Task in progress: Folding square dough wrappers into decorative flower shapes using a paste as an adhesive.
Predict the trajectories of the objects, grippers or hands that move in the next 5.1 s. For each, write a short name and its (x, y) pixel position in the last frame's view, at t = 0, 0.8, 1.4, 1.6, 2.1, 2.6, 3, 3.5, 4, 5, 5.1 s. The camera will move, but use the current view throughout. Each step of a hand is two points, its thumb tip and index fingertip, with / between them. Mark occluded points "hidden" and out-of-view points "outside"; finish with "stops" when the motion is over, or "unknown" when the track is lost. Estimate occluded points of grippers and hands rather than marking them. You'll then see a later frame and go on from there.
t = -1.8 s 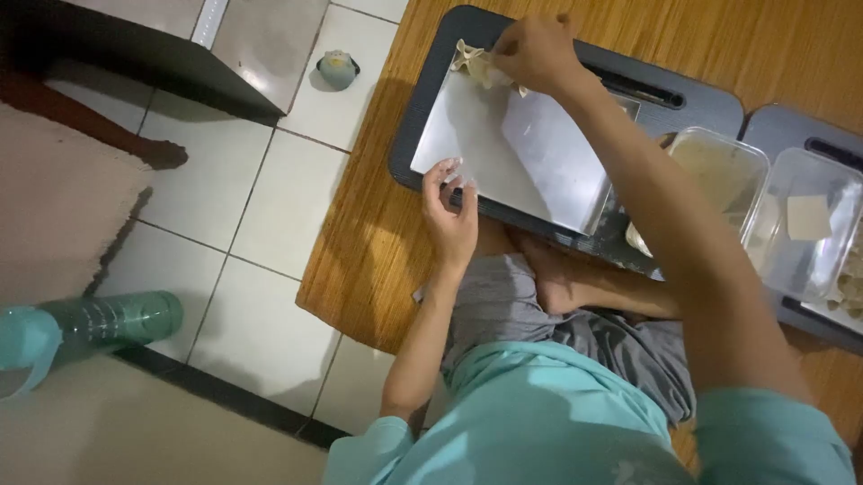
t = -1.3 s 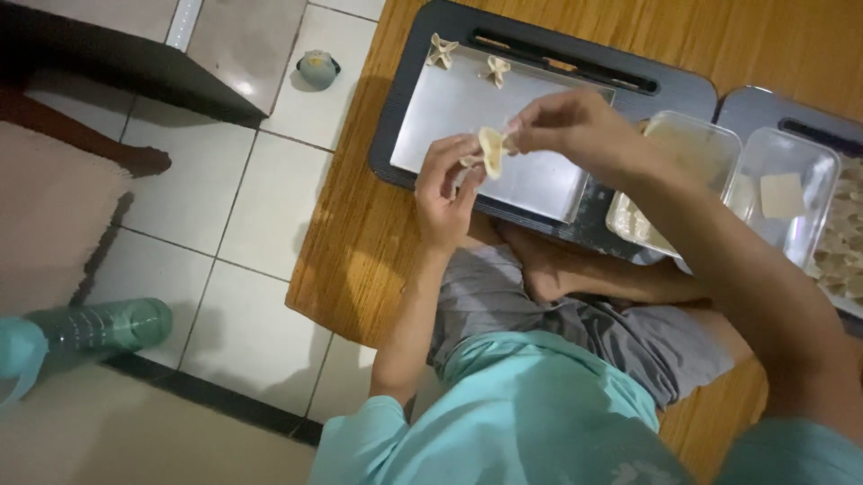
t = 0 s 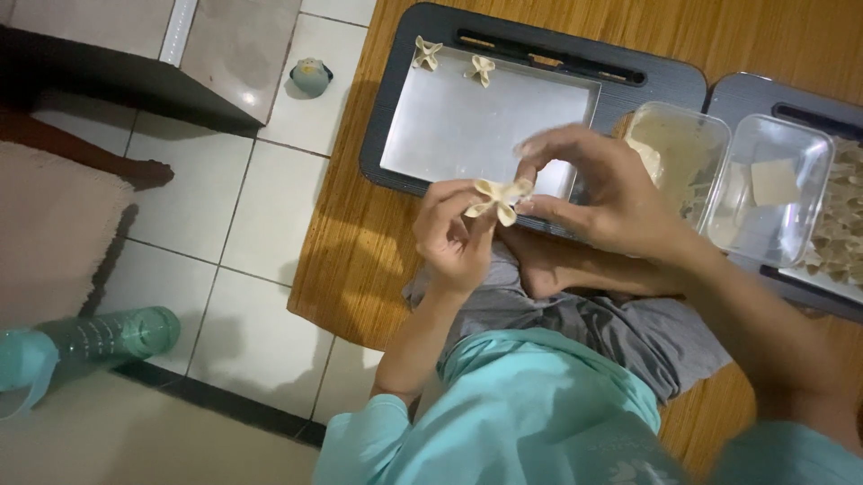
flower-shaped dough dumpling: (498, 201) (514, 200) (494, 183) (481, 158) (447, 58) (440, 61) (440, 61) (440, 61) (440, 61) hidden hidden
flower-shaped dough dumpling: (426, 53) (426, 53) (426, 53) (426, 53) (426, 53) (426, 53) (432, 49) (416, 47) (425, 130) (416, 55) (420, 52)
left hand: (497, 203)/(489, 200) (516, 201)/(481, 197) (496, 180)/(482, 182) (481, 167)/(454, 152) (442, 156)/(418, 131) (445, 159)/(423, 134) (442, 157)/(422, 133) (434, 150)/(416, 129) (435, 138)/(425, 124) (409, 121)/(404, 98) (415, 120)/(412, 98)
right hand: (525, 210)/(516, 164) (529, 199)/(520, 188) (513, 186)/(508, 163) (504, 168)/(495, 150) (463, 49)/(460, 50) (457, 32)/(451, 27) (450, 49)/(445, 36) (431, 46)/(430, 38) (450, 126)/(444, 124) (434, 45)/(429, 40) (437, 44)/(434, 40)

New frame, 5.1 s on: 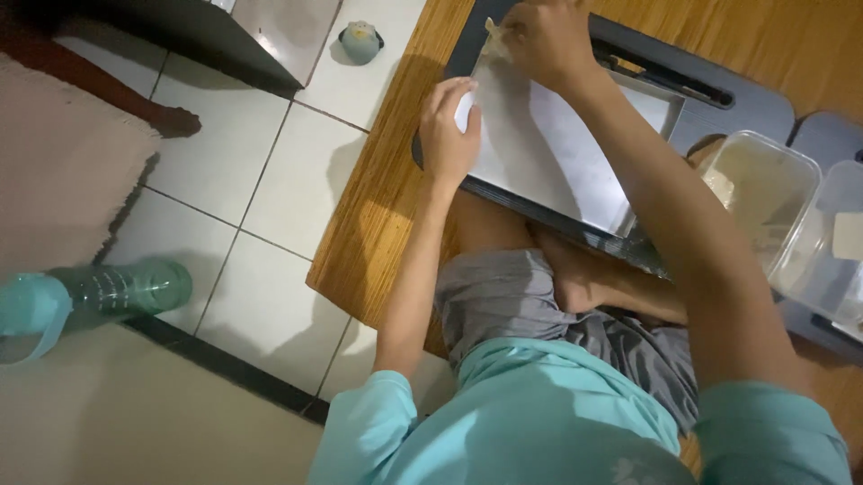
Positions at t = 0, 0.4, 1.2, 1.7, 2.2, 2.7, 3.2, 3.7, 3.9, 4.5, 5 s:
flower-shaped dough dumpling: (570, 63) (570, 63) (570, 63) (570, 63) (550, 49) (543, 53) stops
square dough wrapper: (850, 236) (850, 236) (850, 236) (850, 236) (850, 236) (850, 236) (850, 236) (850, 236) outside outside (667, 211)
left hand: (475, 109)/(477, 86) (497, 98)/(498, 79) (523, 100)/(502, 72) (522, 98)/(502, 65) (522, 98)/(514, 66) (522, 99)/(516, 64) (529, 121)/(537, 86) (673, 235)/(691, 217) (676, 244)/(690, 231) (677, 227)/(693, 190) (629, 193)/(645, 164)
right hand: (511, 32)/(509, 27) (520, 45)/(513, 20) (538, 37)/(533, 32) (567, 43)/(564, 22) (555, 61)/(550, 39) (551, 63)/(543, 40) (826, 89)/(840, 68) (791, 239)/(819, 232) (794, 235)/(818, 240) (858, 221)/outside (700, 291)/(718, 268)

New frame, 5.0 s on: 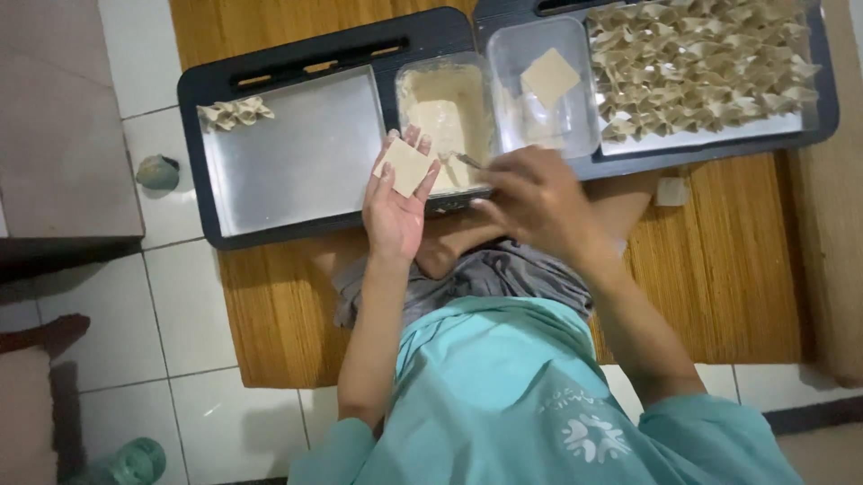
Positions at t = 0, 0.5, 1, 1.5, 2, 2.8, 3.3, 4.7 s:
square dough wrapper: (403, 167) (397, 175) (402, 178) (402, 177) (404, 177) (405, 175) (402, 176) (419, 151)
metal fork: (471, 162) (489, 160) (468, 137) (504, 99) (491, 121) (486, 92) (500, 108) (506, 132)
left hand: (387, 165)/(388, 133) (396, 178)/(385, 143) (404, 178)/(391, 141) (407, 185)/(394, 143) (409, 182)/(396, 143) (411, 183)/(398, 142) (408, 180)/(394, 141) (393, 151)/(412, 119)
right hand: (475, 208)/(476, 182) (504, 184)/(512, 174) (473, 139)/(468, 134) (516, 96)/(509, 91) (510, 106)/(501, 117) (505, 87)/(499, 90) (533, 91)/(526, 96) (557, 122)/(546, 123)

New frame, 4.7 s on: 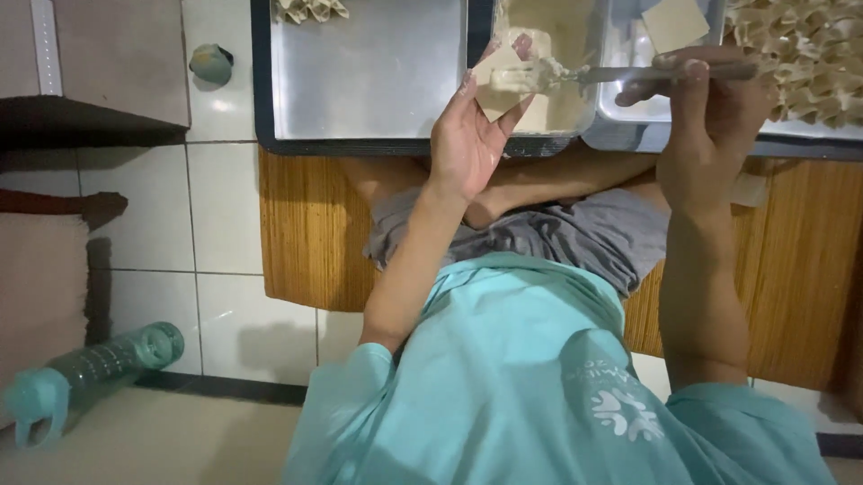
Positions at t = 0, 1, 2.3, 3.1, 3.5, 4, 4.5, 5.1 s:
square dough wrapper: (503, 82) (505, 88) (461, 91) (506, 119) (520, 120) (524, 129) (531, 133) (533, 133)
metal fork: (614, 74) (649, 51) (634, 46) hidden hidden hidden (553, 110) (553, 110)
left hand: (470, 80)/(498, 47) (479, 90)/(494, 57) (434, 103)/(438, 56) (486, 151)/(474, 96) (532, 167)/(484, 98) (542, 163)/(495, 97) (539, 152)/(491, 108) (537, 146)/(497, 106)
right hand: (690, 65)/(674, 66) (740, 51)/(728, 49) (707, 53)/(687, 49) (536, 144)/(538, 116) (548, 140)/(558, 100) (547, 151)/(559, 106) (537, 155)/(558, 114) (547, 142)/(562, 121)

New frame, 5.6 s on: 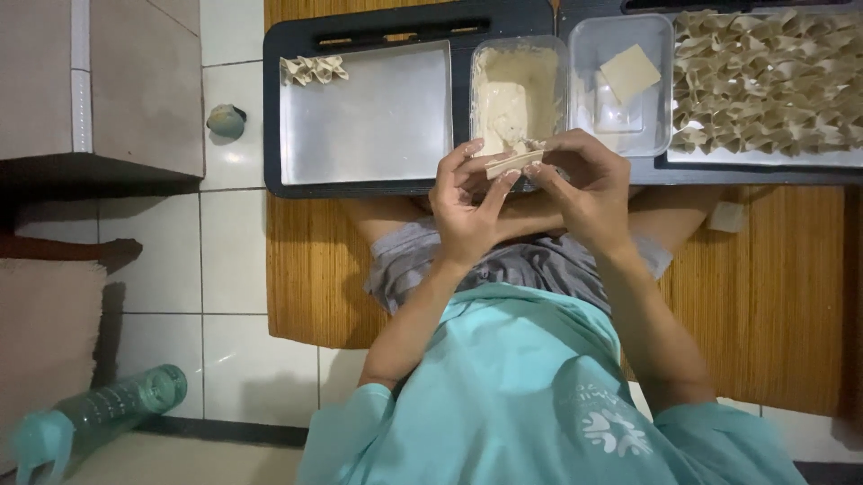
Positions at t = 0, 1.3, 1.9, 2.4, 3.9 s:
left hand: (518, 173)/(480, 141) (527, 183)/(513, 168) (500, 165)/(492, 150) (518, 186)/(477, 126) (513, 169)/(481, 138)

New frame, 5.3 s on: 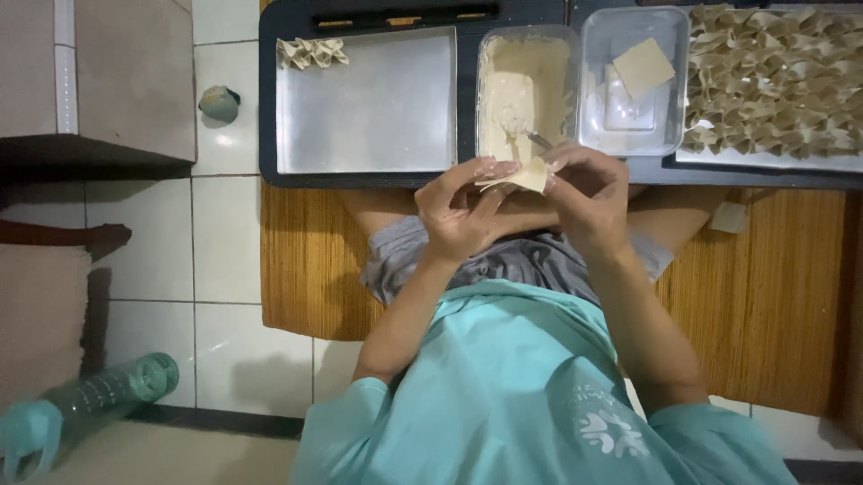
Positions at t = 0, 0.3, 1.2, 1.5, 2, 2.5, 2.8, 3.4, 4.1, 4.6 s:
square dough wrapper: (519, 176) (523, 185) (530, 159) (517, 158) (504, 156) (504, 165) (502, 169) (496, 167) (529, 199) (530, 203)
left hand: (509, 179)/(493, 160) (512, 185)/(501, 162) (508, 192)/(482, 127) (521, 173)/(516, 142) (497, 159)/(483, 150) (504, 169)/(492, 167) (505, 174)/(491, 171) (494, 174)/(479, 177) (504, 207)/(501, 197) (515, 210)/(490, 192)
right hand: (533, 179)/(545, 170) (527, 196)/(541, 179) (535, 161)/(542, 146) (525, 157)/(532, 140) (527, 178)/(530, 179) (512, 177)/(524, 158) (519, 179)/(522, 162) (514, 195)/(523, 182) (521, 202)/(540, 189) (532, 211)/(544, 194)

